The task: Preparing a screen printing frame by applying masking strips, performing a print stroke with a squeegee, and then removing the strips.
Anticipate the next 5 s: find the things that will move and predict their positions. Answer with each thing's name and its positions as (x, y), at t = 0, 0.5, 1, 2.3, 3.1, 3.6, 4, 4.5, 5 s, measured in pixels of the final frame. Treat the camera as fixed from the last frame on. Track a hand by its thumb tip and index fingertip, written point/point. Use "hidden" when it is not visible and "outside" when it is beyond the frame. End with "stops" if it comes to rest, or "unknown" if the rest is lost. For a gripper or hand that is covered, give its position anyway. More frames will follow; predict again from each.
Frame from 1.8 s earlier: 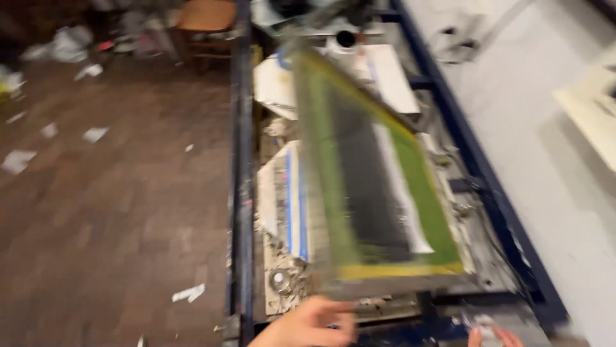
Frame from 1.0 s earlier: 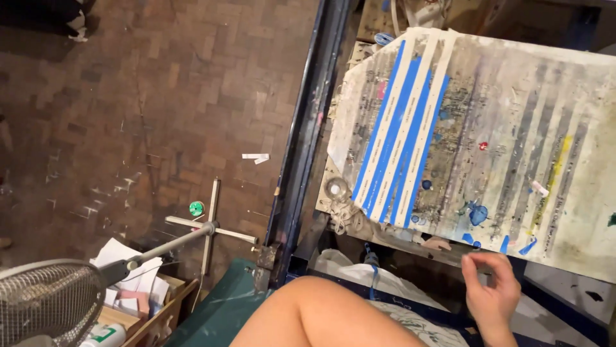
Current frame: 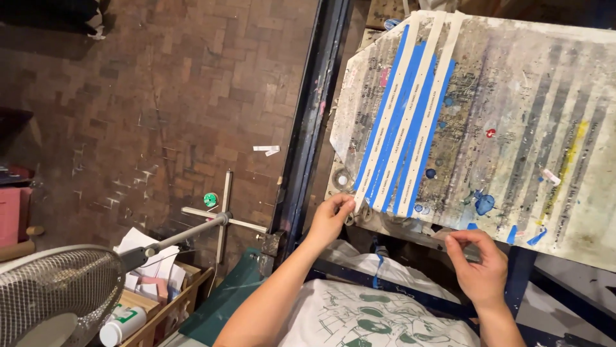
cream printed fabric ribbon: (386, 108) (384, 108) (370, 119) (333, 139) (360, 118) (357, 112) (358, 115) (423, 102) (376, 124)
left hand: (352, 201)/(355, 206) (351, 209)/(351, 214) (309, 195)/(311, 196) (229, 209)/(241, 206) (160, 238)/(216, 239) (167, 235)/(178, 250) (172, 237)/(182, 251) (303, 237)/(296, 207) (343, 202)/(358, 207)
right hand: (450, 240)/(453, 237) (393, 221)/(377, 208) (402, 93)/(378, 90) (429, 71)/(431, 67) (494, 4)/(501, 2) outside outside (442, 41)/(430, 36) (367, 152)/(372, 135)

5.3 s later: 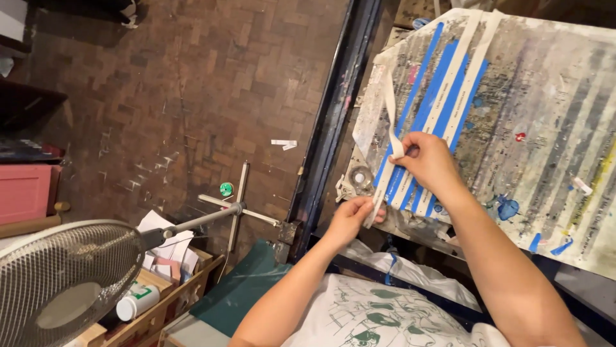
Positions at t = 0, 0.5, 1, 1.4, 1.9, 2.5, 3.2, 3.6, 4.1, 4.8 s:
cream printed fabric ribbon: (394, 133) (390, 134) (390, 137) (388, 137) (388, 138) (388, 139) (412, 104) stops
left hand: (370, 201)/(378, 201) (374, 205)/(377, 207) (371, 207)/(375, 209) (371, 208)/(374, 211) (371, 208)/(374, 211) (369, 197)/(367, 184) (446, 18)/outside (453, 27)/outside (452, 30)/outside (449, 31)/(448, 31)
right hand: (390, 165)/(399, 156) (387, 175)/(393, 165) (391, 178)/(398, 173) (389, 179)/(397, 174) (389, 179)/(396, 175) (386, 187)/(395, 171) (382, 185)/(411, 142) (385, 186)/(404, 145) (387, 185)/(401, 145) (380, 187)/(400, 136)

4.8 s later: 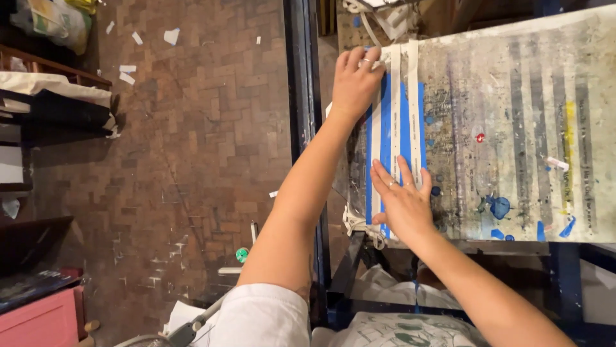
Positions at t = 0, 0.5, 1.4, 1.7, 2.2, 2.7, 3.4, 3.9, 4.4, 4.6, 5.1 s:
cream printed fabric ribbon: (396, 133) (396, 133) (396, 133) (396, 133) (396, 133) (397, 145) (424, 153) (415, 160) (407, 158) stops
left hand: (379, 68)/(378, 70) (393, 102)/(384, 57) (392, 110)/(383, 66) (390, 123)/(369, 83) (404, 263)/(387, 224) (387, 259)/(396, 252) (428, 258)/(455, 244) (392, 267)/(409, 248) (394, 248)/(405, 242) (395, 248)/(404, 244) (392, 249)/(398, 251)
right hand: (375, 223)/(373, 171) (376, 224)/(376, 156) (383, 266)/(373, 226) (396, 285)/(390, 256) (398, 269)/(400, 245) (402, 255)/(399, 255) (453, 288)/(449, 285) (406, 203)/(402, 196) (396, 230)/(405, 223) stops

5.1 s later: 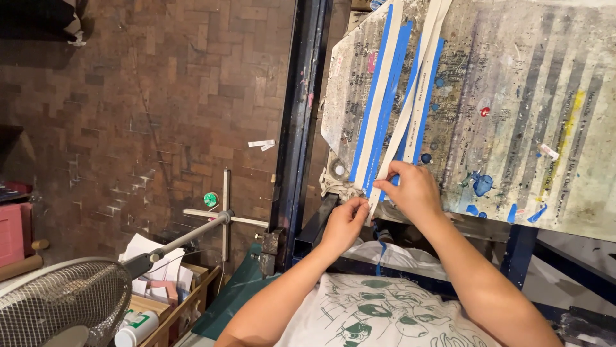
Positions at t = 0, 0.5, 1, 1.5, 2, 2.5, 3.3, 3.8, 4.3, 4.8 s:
cream printed fabric ribbon: (403, 116) (404, 115) (415, 101) (400, 97) (400, 93) (399, 101) stops
cream printed fabric ribbon: (419, 106) (419, 106) (419, 106) (419, 106) (419, 106) (419, 106) (419, 106) (419, 106) (417, 109) (472, 119)
left hand: (366, 207)/(371, 210) (370, 208)/(363, 214) (409, 141)/(411, 140) (427, 4)/outside (429, 2)/outside (431, 19)/(418, 8) (408, 81)/(428, 5) (385, 219)/(382, 203) (398, 232)/(406, 213) (459, 256)/(494, 243)
right hand: (377, 187)/(387, 184) (376, 188)/(386, 180) (375, 187)/(400, 161) (377, 189)/(403, 136) (377, 186)/(386, 138) (376, 187)/(388, 132) (378, 227)/(376, 192) (395, 236)/(408, 210) (408, 217)/(403, 217) (440, 267)/(437, 257)

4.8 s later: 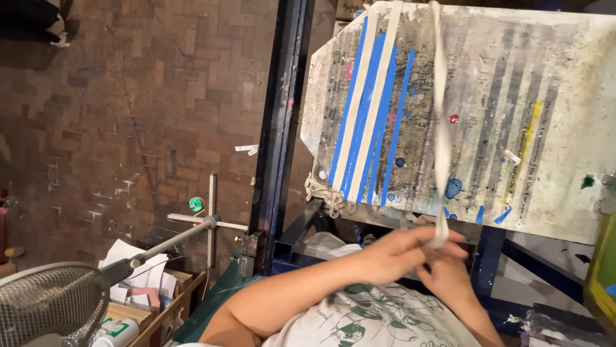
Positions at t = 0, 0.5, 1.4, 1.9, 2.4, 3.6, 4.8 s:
cream printed fabric ribbon: (441, 120) (414, 124) (400, 120) (400, 120) (404, 115) (400, 111) (392, 113)
left hand: (428, 251)/(460, 238) (384, 227)/(404, 220) (370, 223)/(380, 230) (371, 224)/(380, 230) (381, 200)/(376, 180) (428, 17)/outside (420, 10)/outside
right hand: (417, 266)/(415, 256) (398, 179)/(393, 174) (373, 200)/(386, 192) (373, 200)/(386, 192) (377, 201)/(388, 172) (377, 200)/(402, 149) (375, 200)/(398, 151)

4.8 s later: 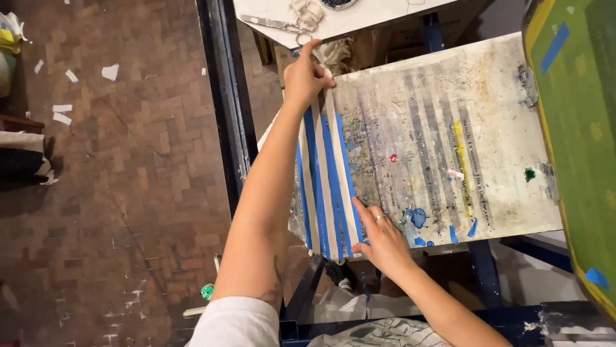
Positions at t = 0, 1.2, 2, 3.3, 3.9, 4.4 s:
green mesh screen printing frame: (580, 154) (580, 154) (580, 154) (580, 154) (580, 154) (572, 180)
left hand: (329, 82)/(318, 41) (346, 149)/(330, 85) (348, 139)/(325, 74) (362, 150)/(321, 109) (275, 171)/(260, 150) (233, 325)/(246, 282)
right hand: (353, 248)/(355, 198) (358, 250)/(343, 194) (364, 294)/(356, 246) outside/(457, 327) unknown

